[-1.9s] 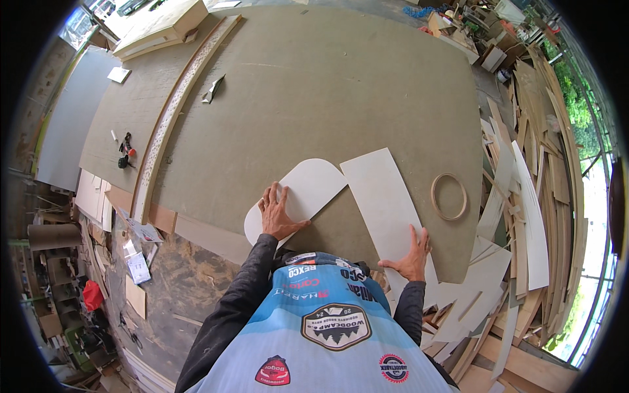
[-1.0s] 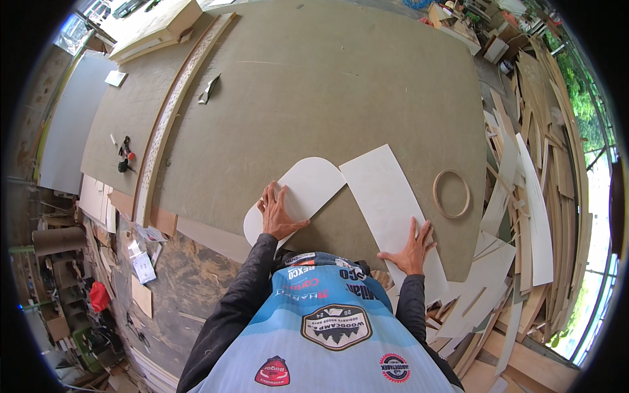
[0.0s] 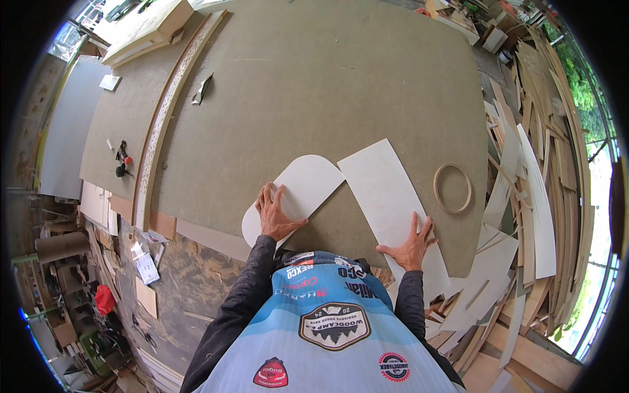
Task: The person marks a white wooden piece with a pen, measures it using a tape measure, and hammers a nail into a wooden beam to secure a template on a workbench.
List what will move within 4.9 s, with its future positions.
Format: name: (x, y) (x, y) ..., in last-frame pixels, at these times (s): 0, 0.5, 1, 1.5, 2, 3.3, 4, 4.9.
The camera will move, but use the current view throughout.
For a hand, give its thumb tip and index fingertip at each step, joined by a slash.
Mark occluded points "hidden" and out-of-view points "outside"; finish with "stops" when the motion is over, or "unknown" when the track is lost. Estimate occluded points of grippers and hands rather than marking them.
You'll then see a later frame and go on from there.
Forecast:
long white rectangular panel: (398, 211) (399, 211) (404, 212) (408, 211) (409, 211) (415, 216) stops
white piece with one rounded corner: (270, 217) (270, 217) (272, 218) (286, 211) (289, 210) (296, 212) (293, 217) (287, 211)
white piece with one rounded corner: (312, 181) (313, 181) (317, 182) (334, 177) (337, 175) (352, 232) (347, 236) (347, 231)
left hand: (303, 221)/(282, 188) (303, 221)/(282, 188) (304, 220)/(284, 185) (322, 215)/(302, 179) (323, 214)/(305, 180) (307, 242)/(326, 214) (306, 238)/(328, 215) (305, 240)/(325, 205)

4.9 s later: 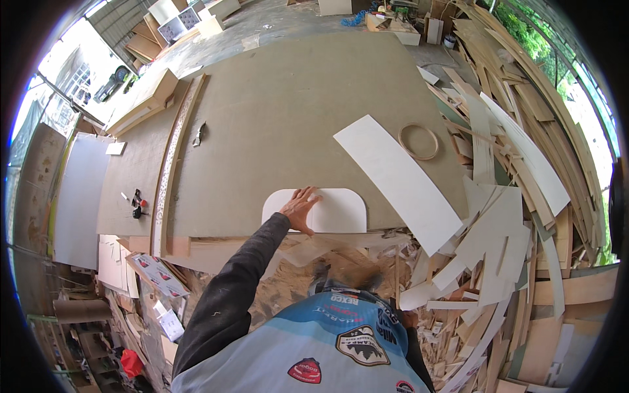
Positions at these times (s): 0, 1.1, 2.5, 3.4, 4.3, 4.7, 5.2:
long white rectangular panel: (402, 181) (402, 181) (405, 185) (391, 245) (392, 242) stops
left hand: (310, 234)/(320, 197) (305, 232)/(318, 200) (313, 233)/(324, 200) (323, 235)/(321, 200) (324, 236)/(321, 200) (345, 213)/(339, 189) (353, 208)/(345, 183)
right hand: (398, 310)/(400, 313) (386, 300)/(388, 303) (434, 256)/(435, 254) (402, 334)/(403, 330) stops

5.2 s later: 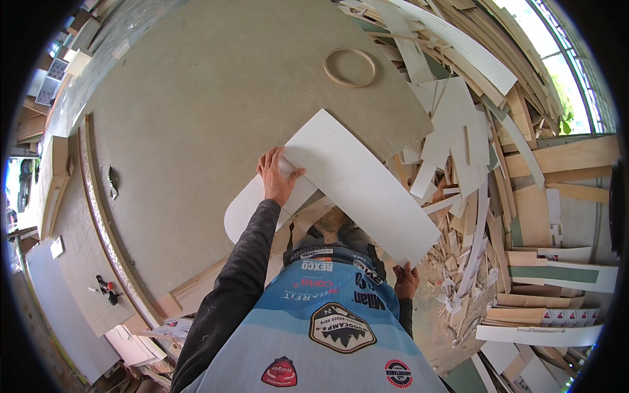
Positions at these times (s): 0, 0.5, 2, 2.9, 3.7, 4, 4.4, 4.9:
long white rectangular panel: (363, 184) (363, 183) (375, 143) (356, 123) (356, 123) (354, 114) (363, 127) (329, 184)
white piece with one rounded corner: (252, 214) (252, 214) (251, 214) (240, 212) (223, 212) (226, 214) (238, 205) (238, 216)
white piece with one rounded corner: (302, 187) (302, 187) (302, 187) (290, 166) (254, 178) (247, 174) (250, 147) (268, 133)
left hand: (306, 171)/(284, 148) (306, 170)/(281, 147) (295, 215)/(267, 180) (278, 216)/(253, 175) (264, 215)/(240, 179) (268, 207)/(239, 177) (266, 180)/(239, 165) (237, 174)/(239, 158)
right hand: (408, 263)/(407, 259) (414, 261)/(412, 257) (429, 212)/(428, 209) (403, 203)/(391, 205) (388, 199)/(386, 202) (416, 173)/(403, 169) (421, 189)/(415, 184) (405, 223)/(400, 219)

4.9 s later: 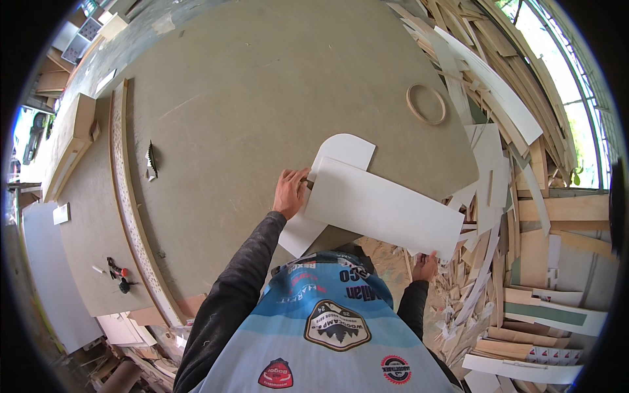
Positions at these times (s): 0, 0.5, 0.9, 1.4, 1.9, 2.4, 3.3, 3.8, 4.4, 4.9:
long white rectangular panel: (385, 209) (382, 203) (386, 203) (387, 202) (388, 200) (390, 197) (391, 198) (391, 199) (391, 206) (389, 206)
left hand: (303, 184)/(308, 169) (305, 182)/(316, 170) (311, 183)/(321, 173) (324, 185)/(318, 175) (330, 181)/(321, 167) (328, 184)/(320, 169) (328, 188)/(319, 170) (329, 186)/(318, 169) stops
right hand: (435, 252)/(431, 248) (428, 250)/(427, 246) (424, 247)/(424, 244) (423, 248)/(427, 244) (426, 248)/(428, 244) (425, 250)/(428, 247) (426, 249)/(428, 246) (426, 249)/(428, 246) (408, 260)/(399, 258) (368, 287)/(369, 289)

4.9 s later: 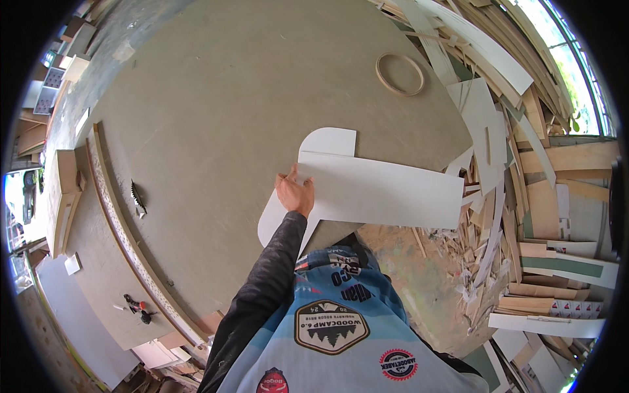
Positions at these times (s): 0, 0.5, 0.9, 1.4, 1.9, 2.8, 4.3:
blue and black pen: hidden hidden hidden hidden hidden (344, 140) (361, 141)
right hand: (377, 271)/(378, 272) (379, 271)/(380, 276) (382, 277)/(379, 281) (390, 271)/(390, 269) (409, 255)/(411, 248) (339, 146)/(333, 144) (356, 148)/(359, 145)

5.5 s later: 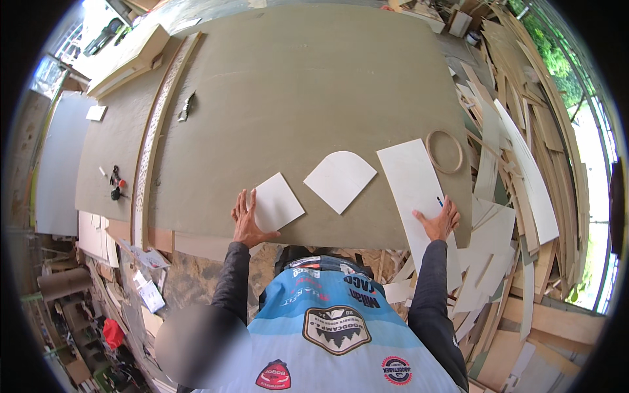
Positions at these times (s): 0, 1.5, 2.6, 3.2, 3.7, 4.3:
long white rectangular panel: (423, 206) (390, 217) (331, 202) (328, 199) (332, 201) (336, 201)
blue and black pen: (440, 202) (418, 210) (342, 181) (303, 219) (333, 247) (352, 248)
left hand: (277, 233)/(253, 190) (254, 185)/(260, 162) (262, 178)/(270, 152) (263, 173)/(272, 158) (264, 170)/(272, 162) (268, 178)/(273, 164)
right hand: (414, 214)/(448, 198) (410, 201)/(419, 207) (341, 174)/(344, 177) (302, 218)/(307, 198) (325, 230)/(328, 234) (339, 231)/(339, 237)

